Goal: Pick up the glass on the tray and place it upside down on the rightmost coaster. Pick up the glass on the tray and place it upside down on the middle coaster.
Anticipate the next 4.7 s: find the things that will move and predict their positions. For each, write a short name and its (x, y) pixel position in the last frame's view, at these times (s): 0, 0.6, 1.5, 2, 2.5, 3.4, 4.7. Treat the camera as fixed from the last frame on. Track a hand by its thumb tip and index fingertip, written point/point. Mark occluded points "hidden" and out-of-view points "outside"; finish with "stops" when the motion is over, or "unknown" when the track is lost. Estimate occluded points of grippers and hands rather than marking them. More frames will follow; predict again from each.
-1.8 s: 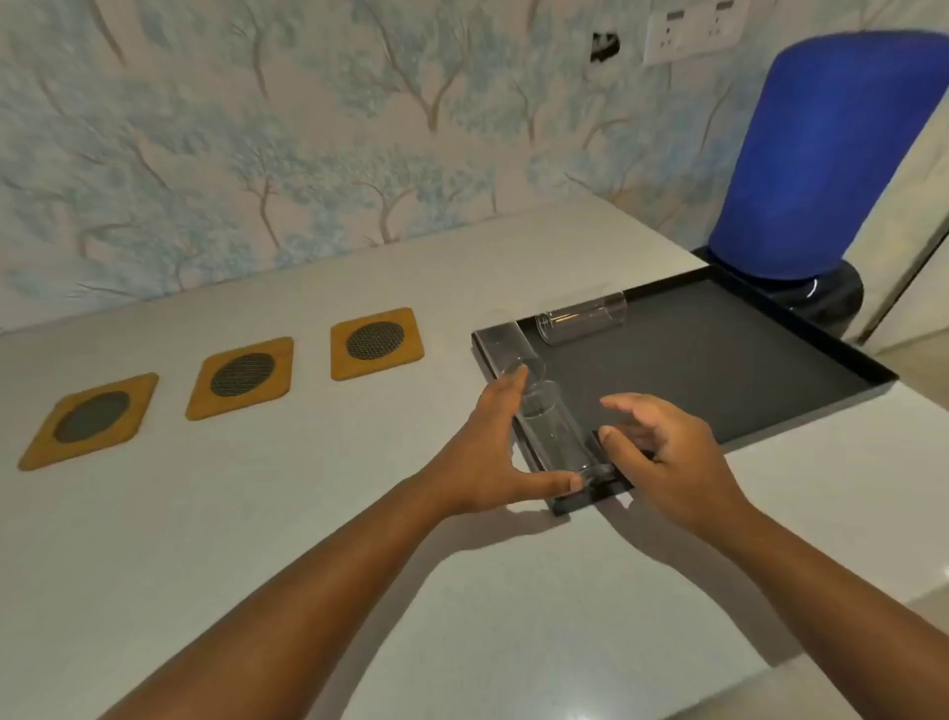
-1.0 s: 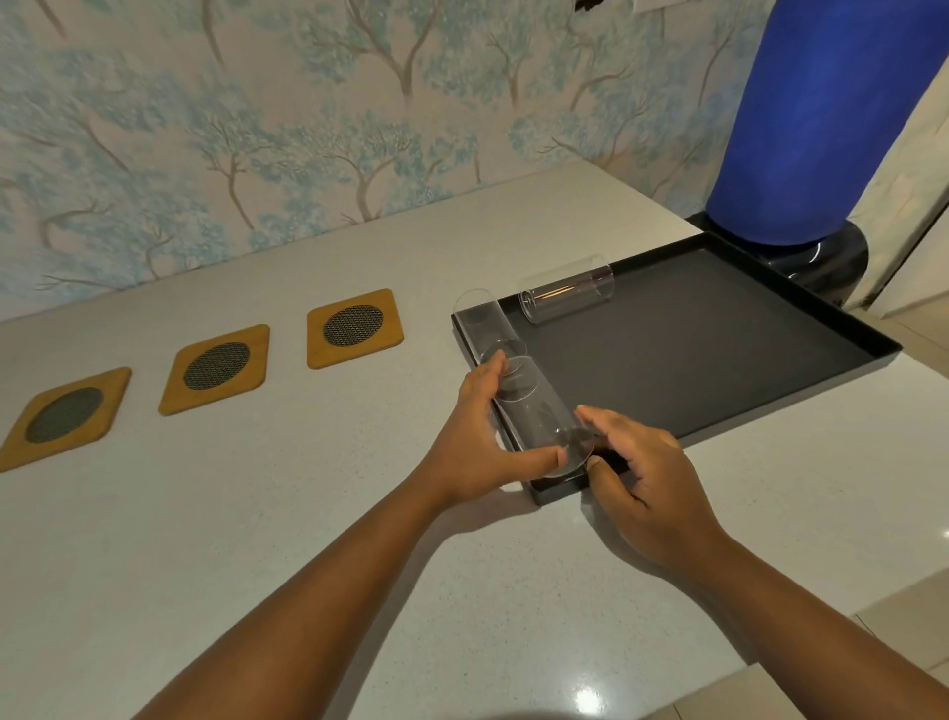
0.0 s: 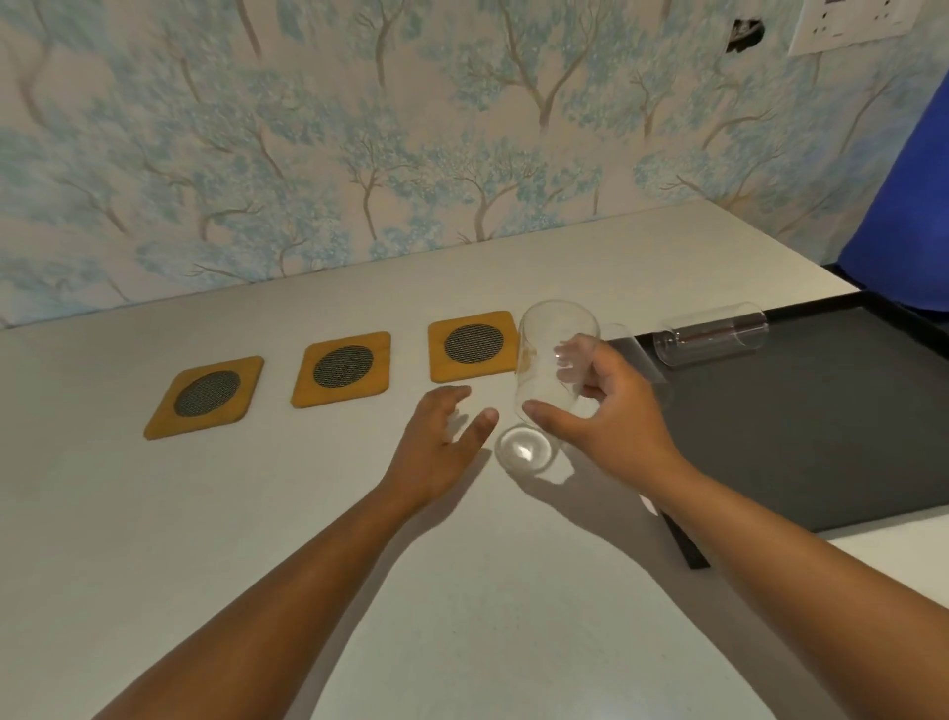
clear drinking glass: (553, 361) (478, 302) (470, 310) stops
clear drinking glass: (635, 359) (635, 359) (635, 359) (635, 359) (635, 359) (635, 359) (665, 342)
left hand: (494, 410)/(473, 387) (444, 367)/(443, 355) (443, 368)/(445, 363) (443, 367)/(444, 362) (444, 368)/(445, 362) (525, 390)/(519, 372) (589, 412)/(568, 396)
right hand: (529, 409)/(554, 350) (455, 324)/(493, 292) (453, 347)/(503, 286) (452, 347)/(502, 289) (452, 348)/(501, 291) (594, 339)/(637, 289) (695, 305)/(709, 301)

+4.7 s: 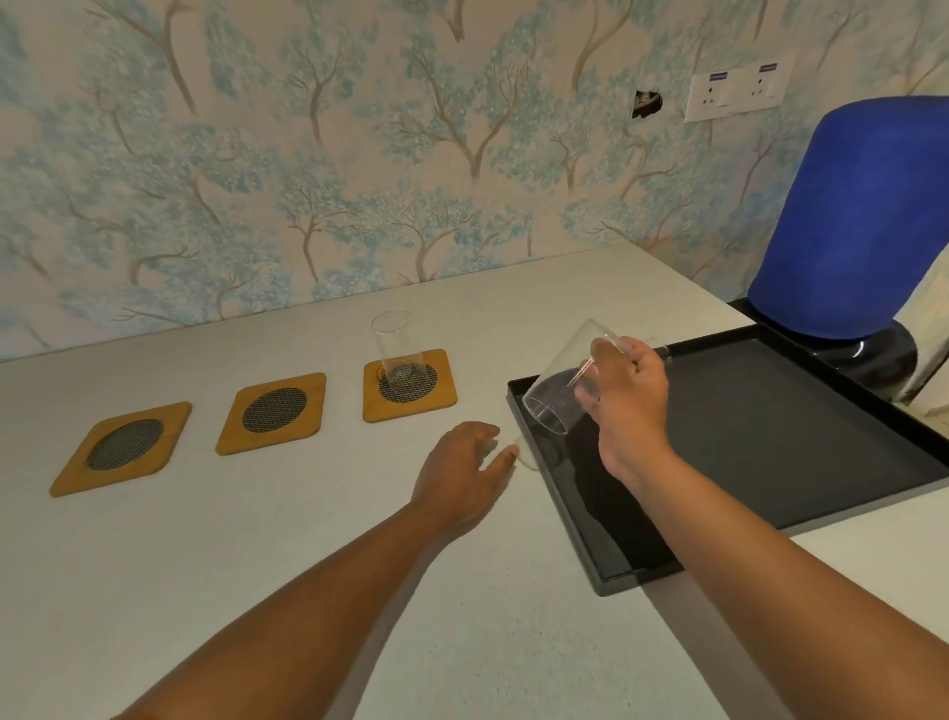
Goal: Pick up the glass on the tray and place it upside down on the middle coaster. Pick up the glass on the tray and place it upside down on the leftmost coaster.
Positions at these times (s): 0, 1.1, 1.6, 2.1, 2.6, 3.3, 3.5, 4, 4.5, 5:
clear drinking glass: (572, 377) (264, 372) (254, 377) stops
clear drinking glass: (661, 353) (661, 353) (661, 353) (661, 353) (661, 353) (661, 353) (661, 353) (661, 353) (661, 353) (607, 377)
left hand: (507, 447)/(491, 431) (208, 454)/(217, 436) (210, 454)/(219, 435) (210, 454)/(218, 435) (211, 452)/(218, 434) (210, 453)/(218, 434) (209, 453)/(218, 435) (282, 456)/(293, 447) (520, 421)/(511, 394) (524, 427)/(521, 390)
right hand: (591, 343)/(608, 339) (251, 357)/(287, 340) (232, 371)/(273, 338) (243, 413)/(283, 349) (254, 420)/(296, 355) (251, 421)/(298, 356) (254, 421)/(300, 355) (343, 422)/(354, 358) (589, 393)/(584, 335) (645, 377)/(609, 337)

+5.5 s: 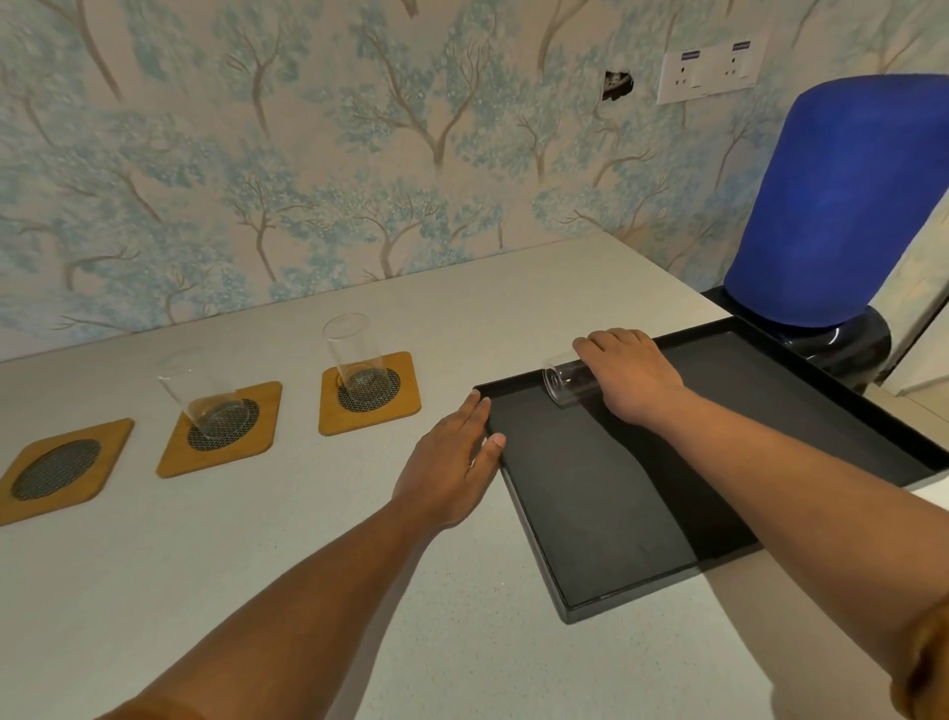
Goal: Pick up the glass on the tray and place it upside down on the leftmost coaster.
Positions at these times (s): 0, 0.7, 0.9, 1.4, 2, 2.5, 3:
clear drinking glass: (578, 376) (424, 380) (323, 401) (128, 440) (109, 421) stops
left hand: (499, 434)/(487, 397) (305, 451)/(312, 449) (167, 488)/(167, 497) outside outside stops
right hand: (617, 383)/(584, 348) (410, 429)/(404, 360) (274, 470)/(275, 399) (21, 511)/(56, 463) (0, 470)/(53, 409) (9, 478)/(51, 408) (5, 484)/(50, 412)

